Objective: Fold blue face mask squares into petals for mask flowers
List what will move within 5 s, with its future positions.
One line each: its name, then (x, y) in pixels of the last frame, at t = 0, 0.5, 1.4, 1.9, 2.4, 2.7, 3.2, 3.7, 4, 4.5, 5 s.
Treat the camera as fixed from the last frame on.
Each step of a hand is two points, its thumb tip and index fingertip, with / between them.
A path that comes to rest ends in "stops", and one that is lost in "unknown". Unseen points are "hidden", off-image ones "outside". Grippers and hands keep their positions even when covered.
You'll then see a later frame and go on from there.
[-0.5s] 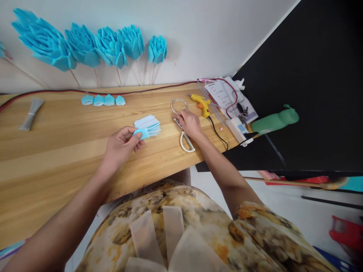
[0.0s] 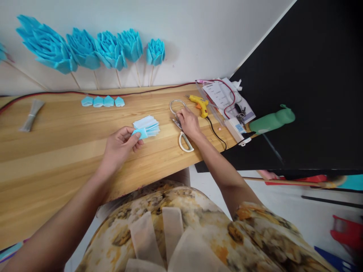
right hand: (178, 113)/(176, 117) (154, 127)/(154, 132) (143, 129)/(144, 134) (136, 129)/(135, 133) (137, 129)/(137, 131) (138, 129)/(138, 132) (138, 129)/(136, 133) (139, 130)/(135, 133) (141, 129)/(134, 132) (142, 126)/(138, 118) (138, 131)/(137, 120)

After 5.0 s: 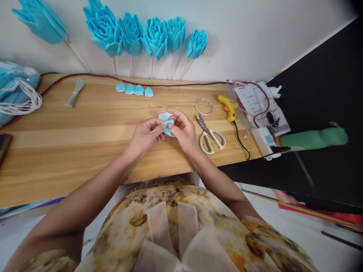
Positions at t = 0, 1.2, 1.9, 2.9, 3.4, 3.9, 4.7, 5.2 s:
left hand: (169, 125)/(166, 130) (161, 118)/(160, 125) (164, 120)/(163, 125) (164, 116)/(165, 127) (170, 125)/(166, 130) (168, 126)/(165, 132) stops
right hand: (166, 123)/(166, 112) (173, 131)/(166, 122) (170, 127)/(171, 128) (171, 126)/(168, 116) (172, 126)/(169, 116) (172, 124)/(171, 126) (179, 122)/(175, 112) (172, 127)/(172, 128)

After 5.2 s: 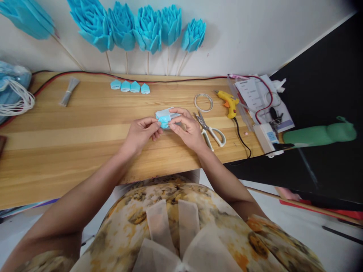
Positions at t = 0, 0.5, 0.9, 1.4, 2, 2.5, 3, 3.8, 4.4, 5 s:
right hand: (169, 126)/(169, 127) (170, 123)/(172, 124) (170, 125)/(170, 117) (170, 125)/(165, 115) (168, 127)/(164, 114) (170, 125)/(165, 112) (205, 119)/(203, 118) (200, 115)/(198, 117) (202, 117)/(200, 119) (203, 123)/(201, 121)

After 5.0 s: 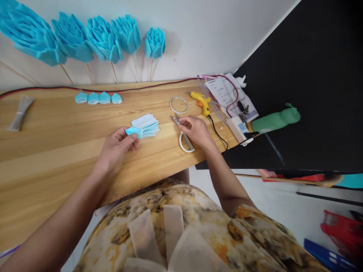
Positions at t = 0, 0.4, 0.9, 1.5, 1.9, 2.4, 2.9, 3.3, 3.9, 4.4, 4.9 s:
blue face mask square: (134, 132) (134, 133) (138, 135) (135, 134) (135, 133) (134, 133) (138, 133) (141, 132) stops
small white tape piece: hidden (182, 118) (148, 135) (142, 133) hidden hidden hidden hidden hidden hidden hidden
right hand: (181, 124)/(179, 123) (186, 118)/(185, 120) (152, 137)/(146, 137) (146, 137)/(141, 138) (145, 137)/(140, 138) (147, 132)/(135, 120) (141, 137)/(133, 123) (143, 135)/(136, 121) (146, 133)/(139, 121) stops

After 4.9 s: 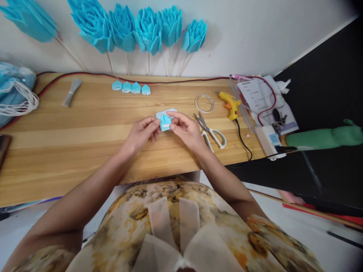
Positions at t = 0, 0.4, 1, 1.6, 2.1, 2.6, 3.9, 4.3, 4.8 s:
left hand: (166, 122)/(159, 129) (167, 129)/(158, 132) (168, 127)/(159, 132) (168, 126)/(159, 132) (169, 130)/(160, 133) (166, 129)/(160, 130) (163, 123)/(158, 128) (161, 120)/(156, 125) (162, 127)/(164, 128)
right hand: (169, 126)/(165, 114) (167, 128)/(163, 114) (167, 129)/(161, 116) (166, 129)/(162, 115) (168, 127)/(164, 113) (166, 129)/(162, 115) (167, 125)/(164, 121) (167, 126)/(168, 130) (168, 127)/(168, 131)

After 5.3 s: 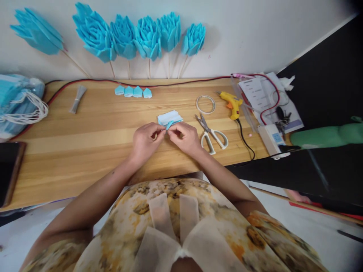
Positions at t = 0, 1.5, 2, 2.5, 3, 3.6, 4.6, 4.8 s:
left hand: (164, 131)/(166, 132) (163, 132)/(165, 134) (162, 131)/(164, 134) (160, 124)/(160, 125) (166, 129)/(160, 132) (165, 130)/(160, 132) (164, 131)/(167, 130) (164, 131)/(166, 131)

